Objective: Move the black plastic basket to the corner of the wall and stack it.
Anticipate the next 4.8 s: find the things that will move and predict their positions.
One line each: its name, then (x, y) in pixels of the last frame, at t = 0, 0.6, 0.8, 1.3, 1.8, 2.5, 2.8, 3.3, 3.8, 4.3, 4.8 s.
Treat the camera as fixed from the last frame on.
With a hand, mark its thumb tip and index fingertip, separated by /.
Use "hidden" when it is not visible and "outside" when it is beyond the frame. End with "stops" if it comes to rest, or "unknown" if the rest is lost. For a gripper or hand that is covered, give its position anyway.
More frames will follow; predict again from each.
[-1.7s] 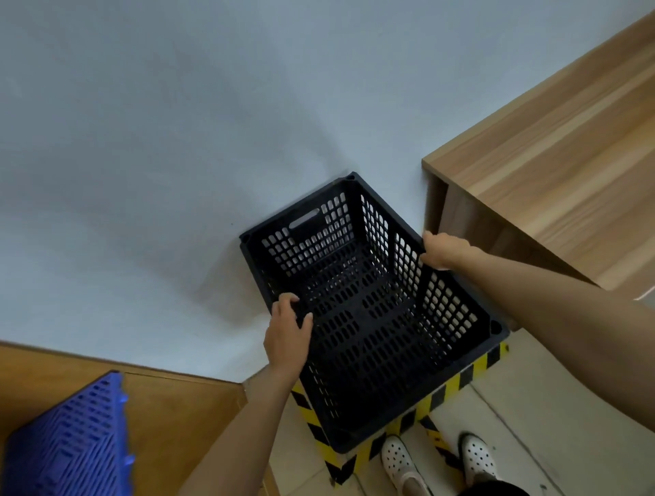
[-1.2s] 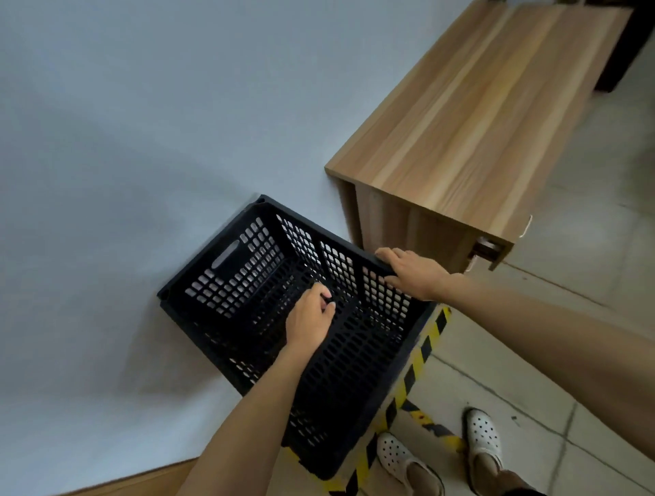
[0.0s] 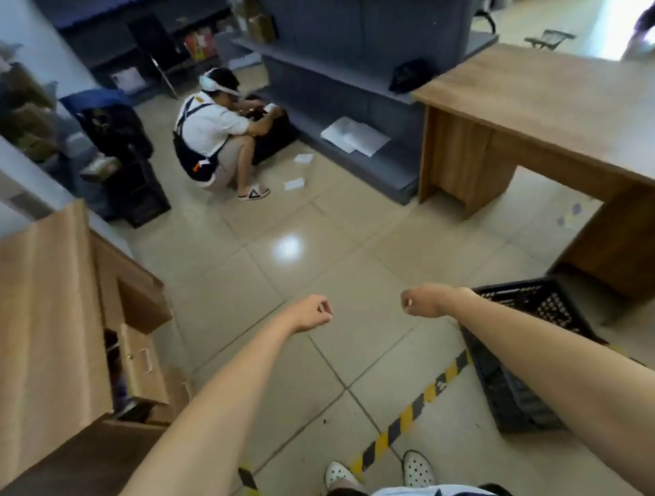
black plastic basket: (527, 363) (527, 363) (527, 363) (527, 363) (527, 363) (521, 358) (517, 367) (510, 375) (512, 375) (502, 326) (476, 260)
left hand: (326, 318)/(328, 317) (472, 260)/(471, 261) (467, 240)/(467, 243) (578, 282)/(574, 285) (606, 304)/(593, 304) (529, 333)/(521, 337) (513, 337)/(499, 326) (511, 342)/(494, 347) (505, 305)/(494, 299) (490, 261)/(483, 259) (450, 179)/(447, 180)
right hand: (407, 308)/(407, 310) (549, 291)/(545, 297) (534, 276)/(528, 281) (651, 350)/(646, 358) outside (615, 357)/(611, 359) (604, 362)/(616, 353) (602, 371)/(615, 372) (614, 357)/(625, 367) (615, 309)/(616, 318) (601, 221)/(606, 229)

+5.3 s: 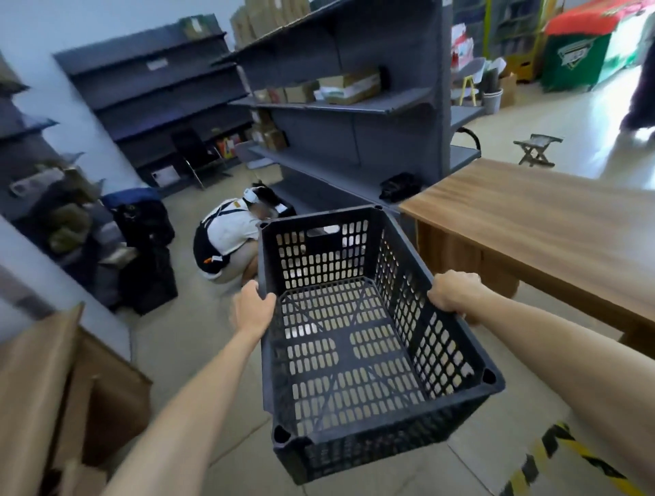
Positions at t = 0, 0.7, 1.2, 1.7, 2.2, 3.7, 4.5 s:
black plastic basket: (358, 343) (141, 409) outside outside hidden hidden hidden
left hand: (269, 296)/(265, 301) outside outside unknown
right hand: (430, 288)/(437, 292) (165, 296)/(182, 288) outside outside unknown

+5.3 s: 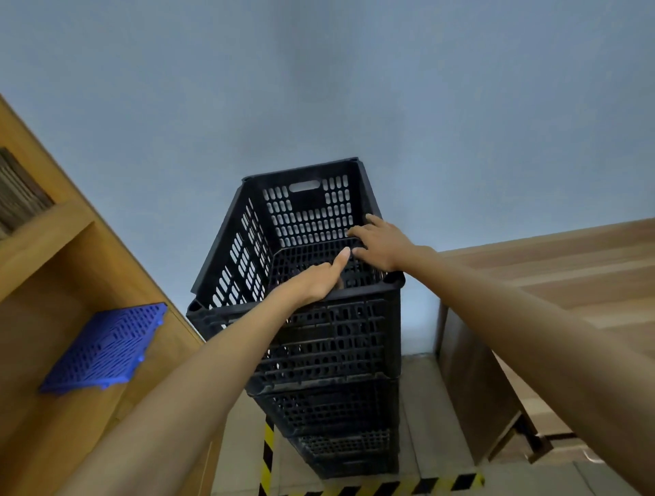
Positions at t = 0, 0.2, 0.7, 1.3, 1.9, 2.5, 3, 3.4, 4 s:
black plastic basket: (307, 276) (308, 273) (313, 271) (339, 262) (346, 262) (326, 268) (314, 274) (319, 275) (387, 281)
stack of black plastic baskets: (336, 424) (336, 424) (336, 424) (336, 424) (336, 424) (336, 424) (367, 427) (382, 429) (458, 453)
left hand: (351, 246)/(343, 289) (348, 256)/(345, 292) (361, 254)/(365, 287) (382, 255)/(373, 235) (367, 247)/(350, 267) (226, 288)/(203, 268) (202, 292)/(202, 272) (214, 295)/(205, 279) (275, 304)/(274, 301)
right hand: (352, 248)/(351, 230) (355, 242)/(348, 239) (388, 214)/(360, 215) (374, 230)/(370, 211) (380, 211)/(365, 210) (340, 300)/(307, 281) (315, 300)/(312, 285) (325, 300)/(323, 285) (413, 293)/(406, 275)

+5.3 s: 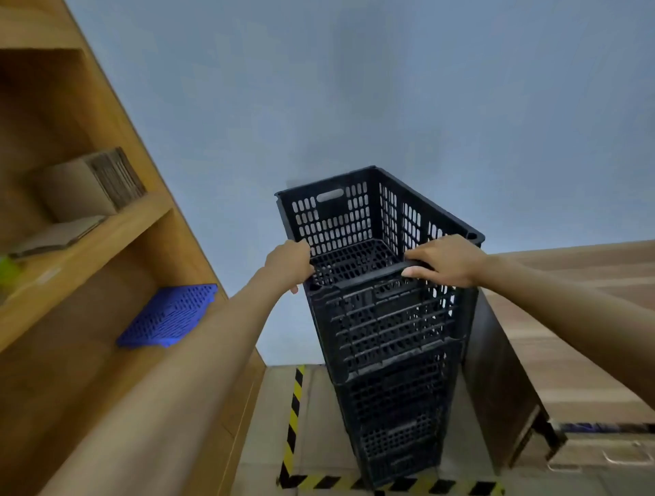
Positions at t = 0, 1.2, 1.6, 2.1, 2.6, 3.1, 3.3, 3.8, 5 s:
black plastic basket: (374, 271) (362, 256) (336, 255) (327, 259) (328, 259) (332, 254) (334, 251) (330, 248) (334, 256)
stack of black plastic baskets: (397, 417) (374, 397) (347, 390) (340, 387) (343, 384) (343, 381) (345, 380) (344, 378) (351, 388)
left hand: (306, 264)/(301, 266) (290, 242)/(294, 238) (291, 249)/(298, 235) (290, 251)/(296, 235) (292, 251)/(299, 234) (299, 246)/(305, 231) (303, 245)/(309, 229) (302, 243)/(306, 226) (291, 251)/(299, 243)
right hand: (402, 269)/(407, 260) (294, 263)/(304, 256) (298, 255)/(304, 251) (301, 253)/(304, 250) (299, 250)/(309, 247) (304, 246)/(315, 244) (307, 243)/(318, 243) (309, 240)/(318, 242) (286, 257)/(309, 266)

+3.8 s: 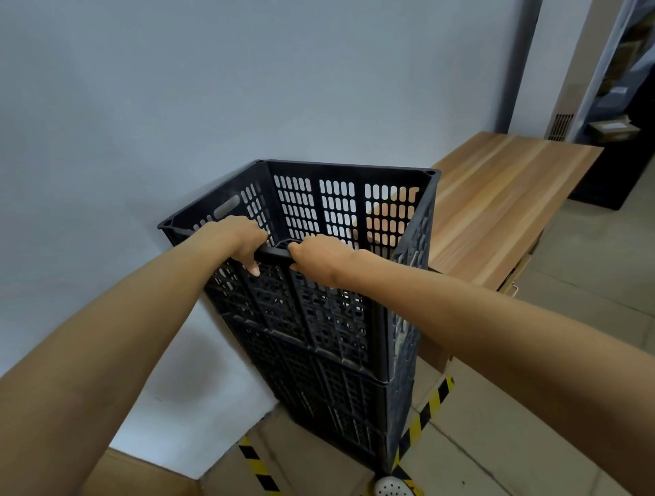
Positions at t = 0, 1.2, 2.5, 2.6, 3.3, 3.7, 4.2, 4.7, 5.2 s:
black plastic basket: (312, 256) (324, 261) (338, 263) (340, 256) (340, 247) (362, 235) (366, 228) (367, 231) (354, 241)
stack of black plastic baskets: (333, 399) (373, 392) (433, 376) (432, 372) (432, 352) (425, 349) (423, 342) (420, 347) (412, 369)
left hand: (262, 273)/(253, 250) (254, 290)/(250, 277) (231, 297)/(236, 298) (243, 291)/(240, 291) (256, 288)/(249, 283) (325, 263)/(308, 247) (334, 250)/(318, 246) (303, 253)/(280, 242) (311, 279)/(272, 267)
right hand: (291, 257)/(298, 255) (302, 286)/(308, 287) (341, 291)/(384, 280) (345, 273)/(385, 268) (358, 242)/(394, 242) (391, 215)/(420, 228) (376, 235)/(384, 225) (380, 231)/(387, 227) (382, 242)/(387, 236)

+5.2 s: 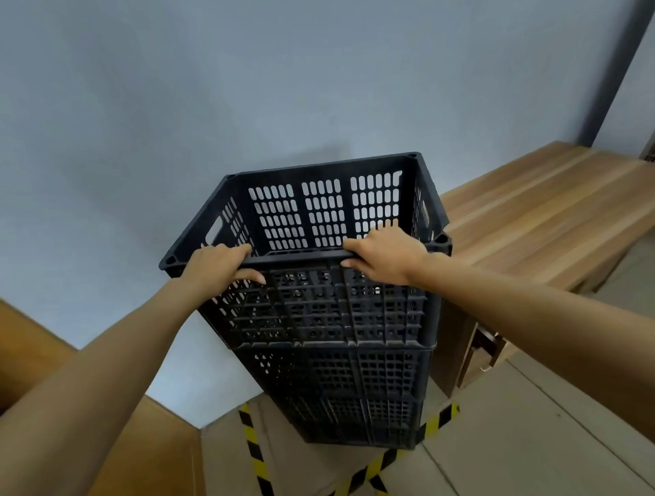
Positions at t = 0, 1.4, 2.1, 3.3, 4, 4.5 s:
black plastic basket: (317, 251) (337, 233) (339, 230) (330, 212) (323, 210) (319, 215)
stack of black plastic baskets: (343, 391) (384, 346) (393, 339) (376, 311) (367, 310) (359, 318)
left hand: (266, 280)/(241, 262) (330, 256)/(295, 244) (322, 250)/(286, 244) (316, 227)/(284, 228) (306, 225)/(277, 221) (308, 231)/(282, 224)
right hand: (340, 257)/(352, 252) (385, 224)/(392, 201) (374, 227)/(390, 207) (361, 206)/(364, 188) (355, 205)/(362, 185) (358, 213)/(372, 196)

